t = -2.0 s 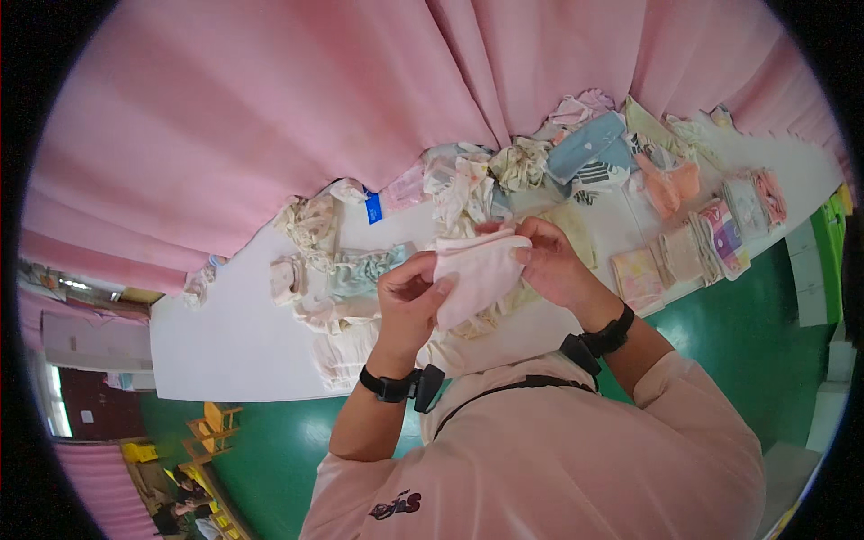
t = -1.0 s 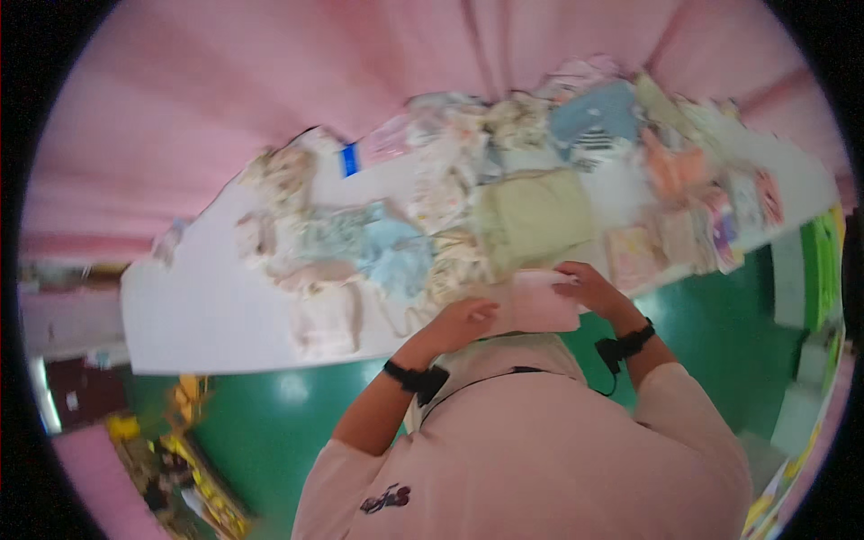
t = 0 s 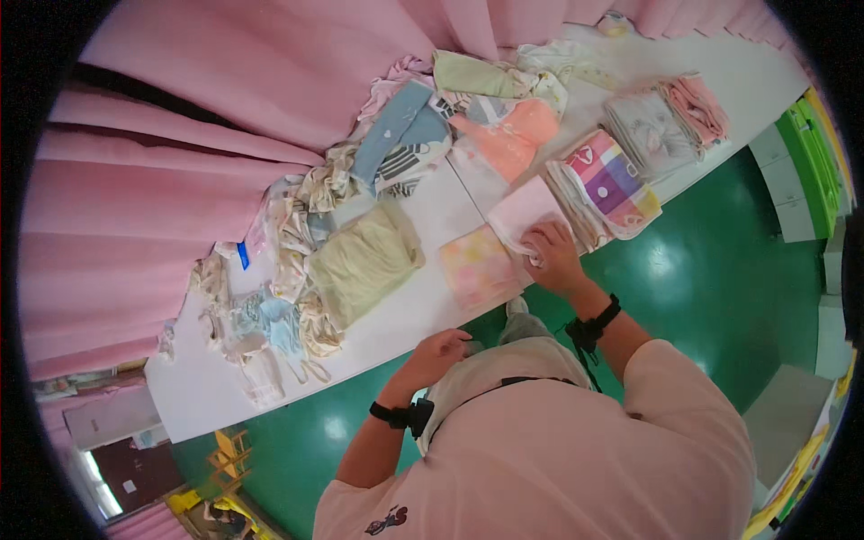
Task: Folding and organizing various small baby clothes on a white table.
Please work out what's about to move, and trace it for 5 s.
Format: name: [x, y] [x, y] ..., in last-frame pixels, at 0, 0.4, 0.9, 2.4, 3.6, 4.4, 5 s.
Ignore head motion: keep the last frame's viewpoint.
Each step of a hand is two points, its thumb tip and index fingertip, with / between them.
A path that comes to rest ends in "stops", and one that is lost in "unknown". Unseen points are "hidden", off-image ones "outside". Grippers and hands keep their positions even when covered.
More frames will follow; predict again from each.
folded pale pink garment: [524, 213] [521, 209] [470, 260] [480, 254] stops
light blue baby shirt: [281, 324] [281, 324] [281, 324] [281, 324] [281, 324] [279, 312] [225, 330]
left hand: [462, 346]/[469, 338] [463, 339]/[469, 331] [451, 351]/[457, 342] [295, 345]/[298, 336] [304, 342]/[280, 321] [284, 342]/[282, 337] [206, 324]/[207, 318]
right hand: [529, 257]/[525, 240] [538, 246]/[534, 225] [484, 294]/[470, 284] [408, 331]/[401, 325] [410, 359]/[403, 358] [381, 332]/[374, 331] [265, 316]/[248, 300]

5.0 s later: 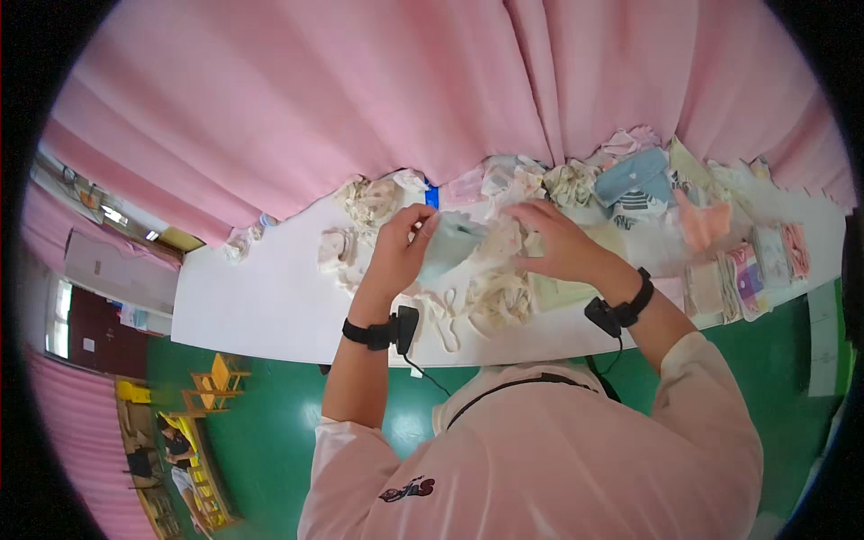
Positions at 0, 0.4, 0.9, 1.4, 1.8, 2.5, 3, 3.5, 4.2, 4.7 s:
light blue baby shirt: [450, 243] [526, 240] [532, 219] [508, 227] [507, 246] [545, 246] [532, 260] [387, 292] [257, 335] [284, 296]
left hand: [434, 223]/[431, 218] [475, 215]/[467, 201] [541, 258]/[529, 214] [474, 246]/[487, 232] [467, 249]/[472, 223] [544, 266]/[544, 231] [470, 261]/[484, 264] [284, 303]/[295, 293] [215, 322]/[222, 321] [277, 319]/[276, 307]
right hand: [525, 252]/[516, 227] [527, 210]/[520, 193] [548, 228]/[531, 220] [569, 204]/[567, 199] [586, 211]/[575, 183] [543, 238]/[533, 203] [554, 233]/[550, 207] [529, 230]/[526, 208] [360, 272]/[363, 270] [332, 305]/[330, 295]

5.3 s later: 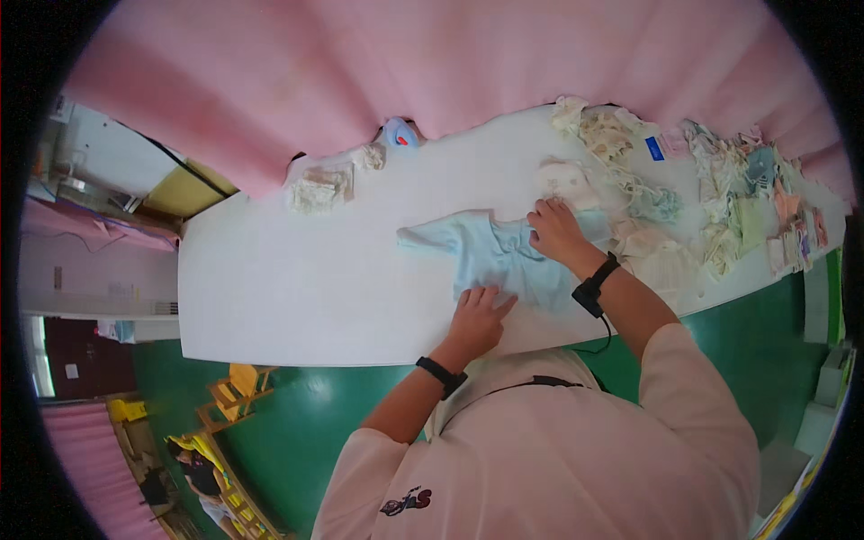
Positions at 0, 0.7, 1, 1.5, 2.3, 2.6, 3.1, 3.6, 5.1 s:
light blue baby shirt: [506, 256] [513, 263] [520, 261] [518, 262] [531, 258] [530, 258] [522, 266] [504, 271] [510, 264]
left hand: [494, 318]/[510, 296] [465, 315]/[469, 296] [469, 299]/[470, 290] [477, 312]/[475, 288] [515, 273]/[529, 252] [506, 272]/[515, 254] [474, 265]/[479, 241] [464, 286]/[452, 253] [499, 320]/[501, 311]
right hand: [535, 236]/[536, 225] [570, 310]/[564, 294] [564, 295]/[563, 285] [566, 311]/[567, 291] [554, 311]/[559, 295] [563, 309]/[562, 294] [568, 289]/[564, 277] [548, 264]/[551, 236] [539, 320]/[534, 301]

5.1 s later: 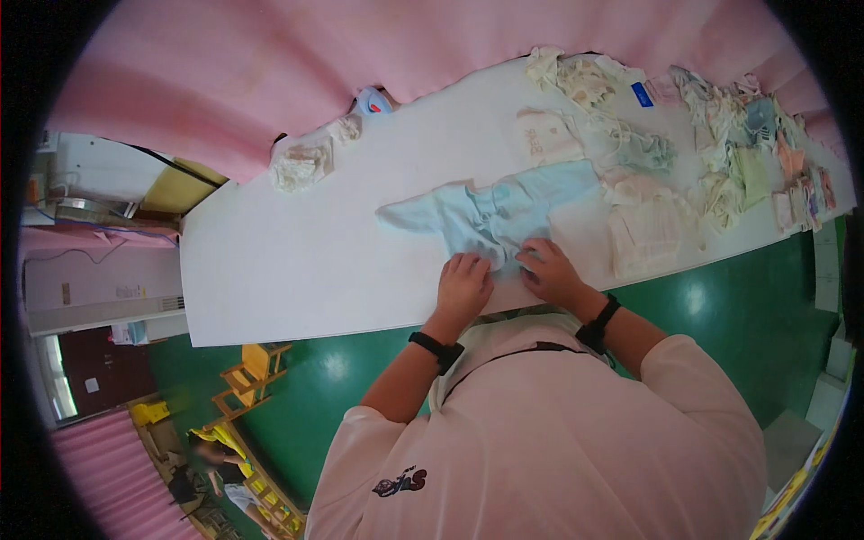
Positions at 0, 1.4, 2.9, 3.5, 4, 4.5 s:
left hand: [485, 278]/[486, 269] [487, 241]/[483, 229] [401, 224]/[381, 219] [384, 234]/[373, 224] [443, 215]/[430, 192] [429, 246]/[425, 224]
right hand: [528, 276]/[520, 256] [521, 282]/[515, 271] [579, 174]/[592, 159] [584, 174]/[589, 167] [578, 174]/[581, 158] [520, 184]/[517, 163]

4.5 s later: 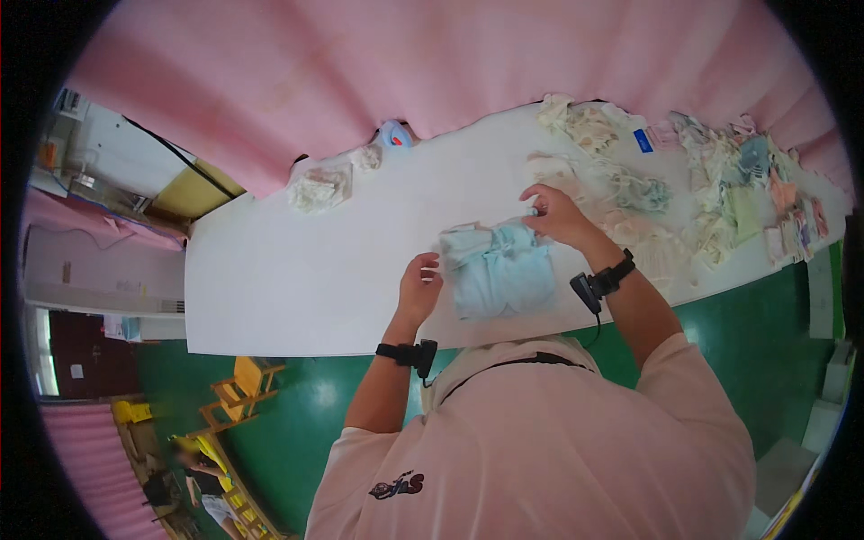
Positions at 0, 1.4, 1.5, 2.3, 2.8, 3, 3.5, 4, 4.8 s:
light blue baby shirt: [498, 270] [502, 270] [505, 270] [504, 269] [497, 256] [497, 256] [496, 255] [493, 252] [459, 262]
left hand: [438, 276]/[435, 256] [493, 251]/[489, 235] [501, 258]/[499, 240] [463, 315]/[465, 306] [446, 260]/[448, 261] [441, 251]/[438, 247] [488, 287]/[494, 258] [488, 292]/[490, 258] [449, 257]/[438, 245]
right hand: [527, 222]/[525, 202] [513, 257]/[512, 245] [518, 255]/[516, 243] [559, 297]/[556, 290] [541, 244]/[544, 240] [544, 240]/[551, 232] [525, 280]/[515, 257] [528, 263]/[522, 253] [475, 281]/[455, 267]

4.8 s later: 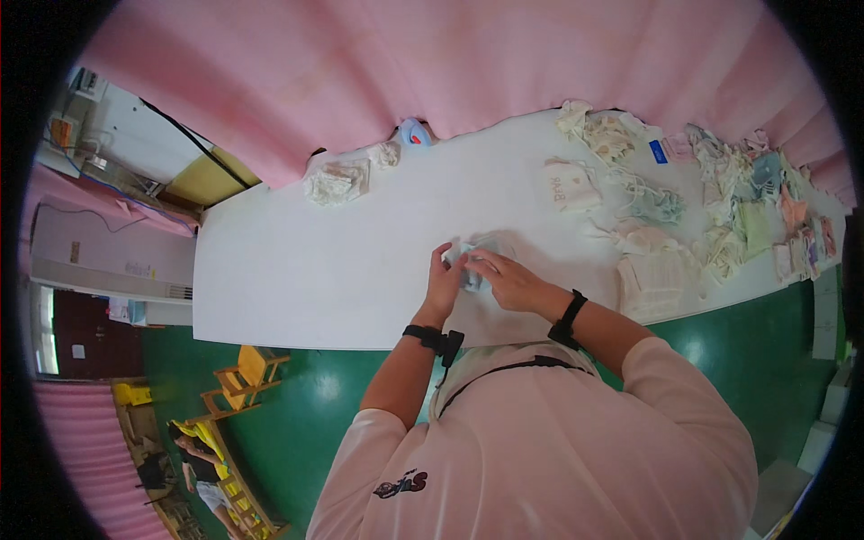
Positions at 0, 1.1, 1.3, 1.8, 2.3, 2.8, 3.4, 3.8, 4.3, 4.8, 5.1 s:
light blue baby shirt: [474, 263] [482, 263] [475, 258] [430, 247] stops
folded cream printed garment: [572, 185] [572, 185] [572, 185] [572, 185] [573, 181] [718, 251] [801, 300] [819, 265] [828, 242] stops
left hand: [464, 257]/[453, 245] [475, 278]/[473, 245] [461, 278]/[460, 245] [418, 274]/[414, 245] [438, 313]/[452, 297] [544, 301]/[557, 300] [641, 311]/[652, 309] [693, 288]/[699, 287] [736, 303]/[740, 295] [739, 281]/[744, 277] [739, 283]/[742, 277]
right hand: [489, 283]/[470, 268] [492, 276]/[482, 247] [494, 274]/[484, 245] [570, 225]/[565, 198] [570, 203]/[568, 187] [715, 266]/[716, 255] [788, 311]/[786, 299] [808, 276]/[810, 269] [791, 261]/[801, 258] [787, 239]/[791, 228] [769, 198]/[769, 182]

